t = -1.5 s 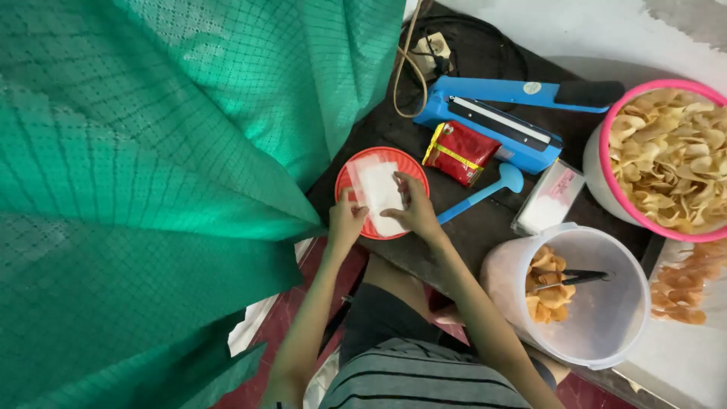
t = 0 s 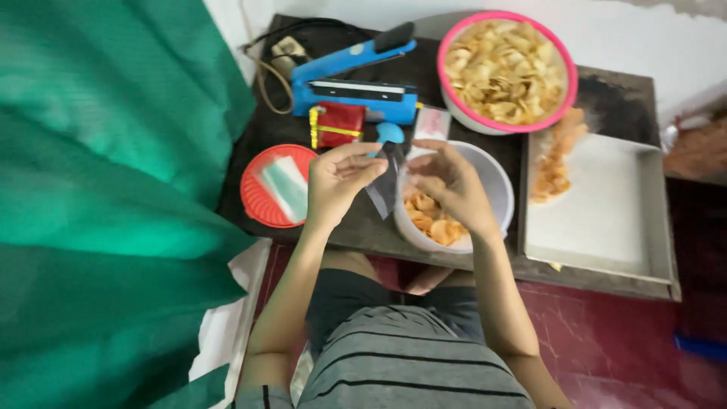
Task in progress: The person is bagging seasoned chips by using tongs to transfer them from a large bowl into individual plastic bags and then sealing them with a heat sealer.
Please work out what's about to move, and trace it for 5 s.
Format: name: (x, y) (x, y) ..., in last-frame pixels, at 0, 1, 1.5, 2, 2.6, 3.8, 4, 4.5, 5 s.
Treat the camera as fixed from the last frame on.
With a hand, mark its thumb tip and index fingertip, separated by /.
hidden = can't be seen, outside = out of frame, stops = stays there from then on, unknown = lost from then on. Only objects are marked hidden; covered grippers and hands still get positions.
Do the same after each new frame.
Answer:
small clear plastic bag: (384, 185) (458, 210) (453, 208) (457, 207) (453, 203) (450, 202) (453, 205) (453, 202) (454, 208)
left hand: (388, 169)/(378, 148) (466, 215)/(480, 162) (464, 224)/(470, 167) (459, 199)/(466, 159) (478, 212)/(471, 187) (477, 208)/(471, 191) (471, 209)/(475, 194) (470, 197)/(464, 190) (474, 204)/(468, 196)
right hand: (412, 185)/(417, 142) (492, 213)/(477, 208) (479, 214)/(459, 213) (479, 209)/(453, 211) (464, 211)/(468, 212) (465, 212)/(477, 217) (473, 216)/(477, 221) (477, 209)/(466, 214) (471, 211)/(471, 221)

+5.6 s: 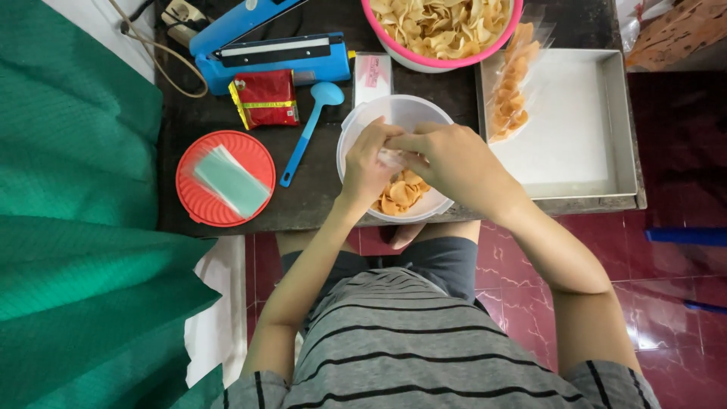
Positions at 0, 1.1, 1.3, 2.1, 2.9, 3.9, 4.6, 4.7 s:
small clear plastic bag: (390, 157) (385, 159) (385, 161) (386, 149) (400, 171) (398, 158) (404, 176) (401, 176)
left hand: (417, 148)/(403, 133) (407, 149)/(398, 136) (408, 147)/(396, 137) (416, 161)/(402, 136) (409, 185)/(400, 165) (415, 167)/(400, 146) (407, 157)/(399, 162) (403, 149)/(396, 155)
right hand: (404, 161)/(402, 159) (401, 152)/(395, 151) (405, 151)/(394, 148) (405, 150)/(401, 147) (415, 156)/(416, 158) (417, 160)/(416, 160) (420, 170)/(418, 169) (422, 175)/(420, 175)

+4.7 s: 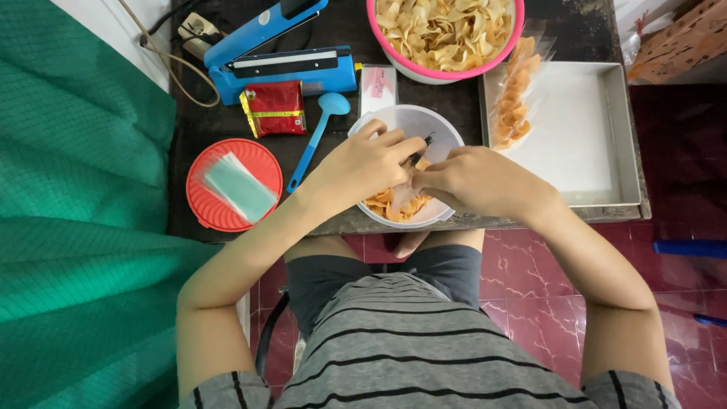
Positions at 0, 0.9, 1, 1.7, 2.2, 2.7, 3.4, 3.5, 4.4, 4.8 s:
small clear plastic bag: (406, 190) (406, 183) (405, 180) (404, 170) (387, 148) (387, 142) (386, 143) (385, 143) (389, 161) (391, 169)
metal tongs with black grips: (419, 152) (419, 152) (419, 152) (419, 152) (411, 163) hidden hidden hidden (460, 116) (458, 132)
orange seasoned chip: hidden hidden hidden hidden hidden hidden hidden hidden (400, 144) (405, 169)
left hand: (407, 164)/(401, 170) (417, 189)/(431, 153) (414, 217)/(428, 126) (419, 172)/(426, 151) (407, 151)/(404, 136) (408, 142)/(408, 126) (411, 145)/(409, 131) (410, 145)/(409, 130) (407, 177)/(406, 150) (407, 190)/(414, 167)
right hand: (426, 189)/(424, 189) (431, 191)/(433, 187) (430, 189)/(422, 188) (434, 175)/(424, 178) (414, 158)/(411, 163) (422, 158)/(421, 160) (411, 161)/(417, 168) (414, 159)/(419, 167) (489, 117)/(474, 102) (486, 119)/(470, 117)

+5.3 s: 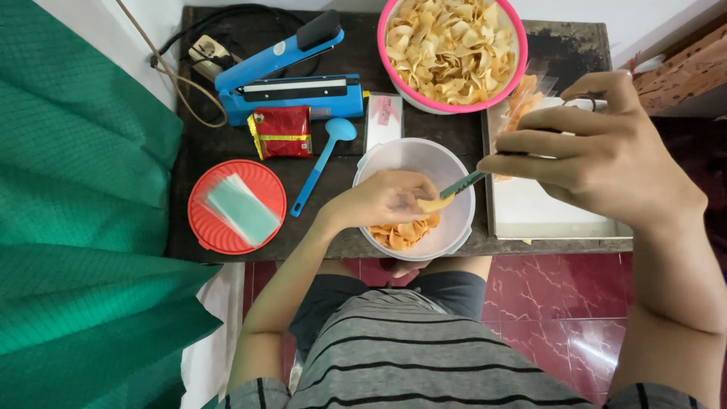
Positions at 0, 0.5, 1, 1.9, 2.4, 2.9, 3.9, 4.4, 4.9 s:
small clear plastic bag: (407, 201) (412, 196) (416, 187) (404, 187) (389, 168) stops
metal tongs with black grips: (479, 174) (473, 170) (463, 166) (491, 149) (418, 177) hidden hidden hidden hidden
orange seasoned chip: (434, 203) (430, 192) (435, 176) (403, 185) hidden hidden hidden hidden hidden
left hand: (418, 217)/(428, 200) (423, 211)/(432, 186) (430, 197)/(436, 171) (422, 197)/(423, 176) (411, 164)/(404, 146) (413, 167)/(407, 148) (410, 158)/(404, 142) stops
right hand: (526, 155)/(487, 155) (495, 155)/(472, 150) (496, 164)/(455, 147) (521, 143)/(500, 129) (431, 175)/(428, 186) (417, 178)/(416, 182) (424, 173)/(419, 171) (422, 176)/(418, 180) (424, 173)/(424, 176)

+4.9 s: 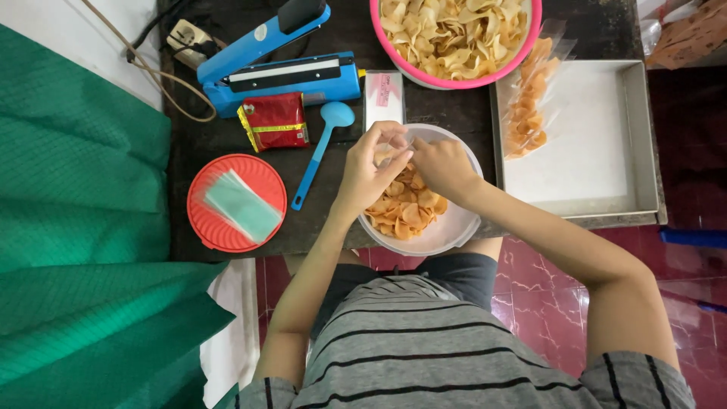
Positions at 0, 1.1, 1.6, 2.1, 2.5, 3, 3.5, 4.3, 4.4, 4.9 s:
small clear plastic bag: (387, 153) (388, 154) (387, 155) (379, 149) (373, 170) (398, 194) (412, 199) (410, 202) (406, 201) (366, 166)
metal tongs with black grips: hidden hidden hidden (425, 156) (476, 132) (505, 176) (475, 201) (457, 183) (456, 174) (460, 148)
orange seasoned chip: hidden hidden hidden hidden (426, 132) (433, 202) (427, 222) hidden hidden hidden
left hand: (410, 149)/(405, 131) (414, 153)/(406, 133) (416, 154)/(410, 133) (404, 147)/(397, 129) (396, 183)/(390, 154) (406, 207)/(422, 180) (412, 218)/(437, 183) (426, 210)/(435, 178) (424, 211)/(433, 175) (383, 179)/(377, 141)
right hand: (425, 157)/(425, 159) (429, 157)/(427, 160) (422, 159)/(423, 166) (440, 158)/(435, 162) (505, 129)/(492, 128) (562, 136)/(520, 158) (507, 179)/(469, 181) (453, 179)/(437, 179) (445, 183)/(432, 181) (478, 153)/(467, 126)

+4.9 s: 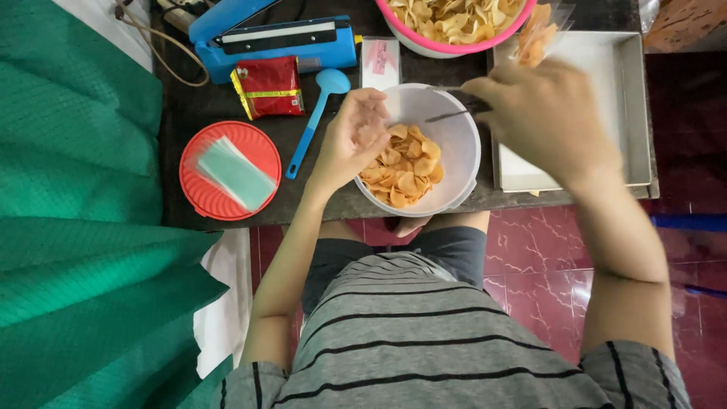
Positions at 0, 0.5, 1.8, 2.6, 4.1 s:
metal tongs with black grips: (465, 105) (400, 134) (399, 129) (402, 132) (402, 143)
right hand: (483, 109)/(472, 80) (416, 131)/(417, 129) (405, 135)/(414, 137) (420, 131)/(422, 131) (410, 145)/(412, 138)

